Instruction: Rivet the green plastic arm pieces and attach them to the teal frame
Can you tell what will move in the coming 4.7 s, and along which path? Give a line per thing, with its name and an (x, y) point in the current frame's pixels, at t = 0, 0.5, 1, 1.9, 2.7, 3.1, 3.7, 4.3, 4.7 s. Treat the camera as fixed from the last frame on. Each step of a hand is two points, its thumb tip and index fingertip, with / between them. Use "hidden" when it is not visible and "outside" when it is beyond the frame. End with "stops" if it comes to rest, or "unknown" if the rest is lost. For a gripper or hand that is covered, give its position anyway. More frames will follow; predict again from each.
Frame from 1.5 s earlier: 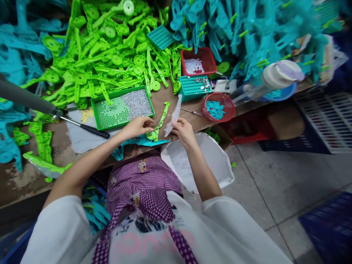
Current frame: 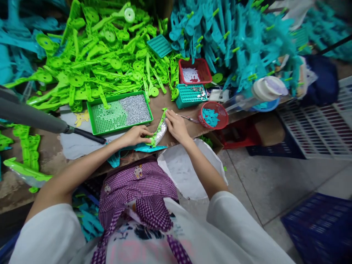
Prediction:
green plastic arm cover with round end: hidden hidden hidden (89, 69) (156, 131) (159, 128) stops
left hand: (151, 141)/(154, 136) (151, 141)/(155, 137) (128, 161)/(135, 152) (96, 178)/(96, 172) (154, 151)/(151, 139) (158, 147)/(154, 140) (155, 145)/(152, 140) (155, 140)/(152, 142) (157, 140)/(154, 133)
right hand: (166, 119)/(163, 112) (166, 118)/(162, 112) (115, 116)/(117, 116) (93, 74)/(92, 71) (162, 137)/(158, 132) (168, 121)/(168, 108) (168, 120)/(164, 111) (165, 118)/(162, 112) (162, 118)/(162, 111)

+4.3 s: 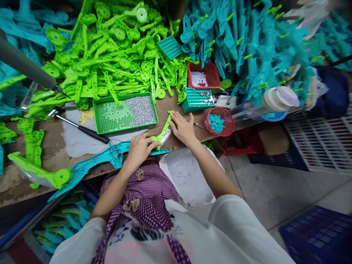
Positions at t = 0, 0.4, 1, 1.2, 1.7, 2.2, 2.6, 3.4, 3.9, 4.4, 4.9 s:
left hand: (159, 143)/(156, 145) (161, 142)/(158, 136) (157, 138)/(159, 137) (151, 147)/(157, 136) (149, 146)/(156, 136) (154, 150)/(157, 138) (154, 148)/(157, 136) (157, 143)/(156, 137) (153, 148)/(156, 135) (155, 144)/(157, 135) (156, 139)/(157, 135)
right hand: (171, 121)/(168, 114) (168, 121)/(168, 114) (168, 120)/(168, 115) (168, 120)/(168, 114) (168, 120)/(168, 114) (168, 119)/(169, 113) (162, 135)/(161, 122) (163, 134)/(161, 121) (164, 134)/(162, 121) (154, 138)/(163, 121) (151, 139)/(156, 122)

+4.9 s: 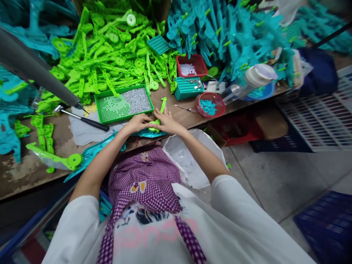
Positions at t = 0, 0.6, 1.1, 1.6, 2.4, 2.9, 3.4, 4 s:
green plastic arm cover with round end: (161, 112) (161, 115) (160, 116) (159, 120) (160, 113) stops
right hand: (149, 124)/(153, 111) (156, 129)/(165, 132) (158, 130)/(163, 131) (160, 109)/(158, 102) (156, 129)/(150, 122) (156, 132)/(150, 124) (156, 129)/(150, 123) (154, 131)/(149, 127)

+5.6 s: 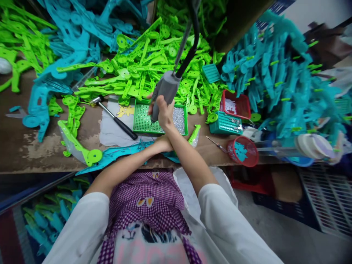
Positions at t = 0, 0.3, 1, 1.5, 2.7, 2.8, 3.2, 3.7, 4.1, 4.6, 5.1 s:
grey electric screwdriver: (164, 94) (168, 94) (262, 98) (239, 101) (187, 107) (180, 108) (178, 109) (174, 108) (230, 99) (171, 106) (173, 106)
right hand: (156, 94)/(146, 99) (159, 94)/(149, 97) (266, 100)/(222, 97) (247, 96)/(220, 99) (189, 114)/(163, 109) (185, 111)/(162, 109) (180, 113)/(160, 111) (177, 112)/(158, 113) (247, 112)/(202, 105) (179, 109)/(160, 111) (173, 110)/(158, 110)

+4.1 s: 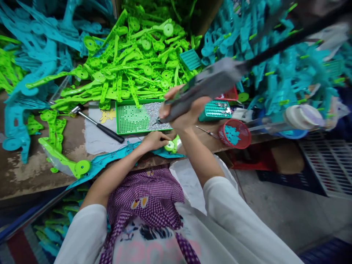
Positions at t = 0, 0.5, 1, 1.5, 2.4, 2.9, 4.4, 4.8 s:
grey electric screwdriver: (201, 88) (151, 103) (152, 103) (250, 110) (226, 105) (218, 108) (159, 105) (171, 98)
right hand: (206, 101)/(169, 101) (147, 109)/(136, 113) (143, 110)/(134, 111) (253, 120)/(202, 111) (234, 111)/(196, 108) (221, 114)/(192, 114) (151, 112)/(140, 112) (166, 105)/(146, 104)

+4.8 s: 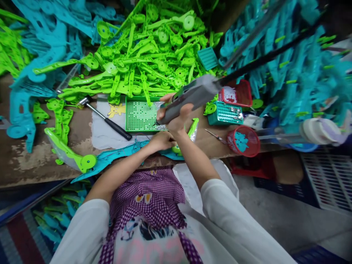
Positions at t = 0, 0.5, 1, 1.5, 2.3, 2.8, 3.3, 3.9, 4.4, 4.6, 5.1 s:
grey electric screwdriver: (190, 97) (262, 150) (246, 150) (237, 160) (185, 90) (56, 43) stops
right hand: (192, 106)/(164, 102) (260, 167)/(212, 143) (243, 166)/(204, 143) (227, 170)/(200, 151) (175, 132)/(187, 108) (144, 153)/(144, 153) (146, 154)/(147, 156) (145, 144)/(144, 146) (136, 144)/(137, 145) (139, 140)/(139, 141) (128, 143)/(130, 146)

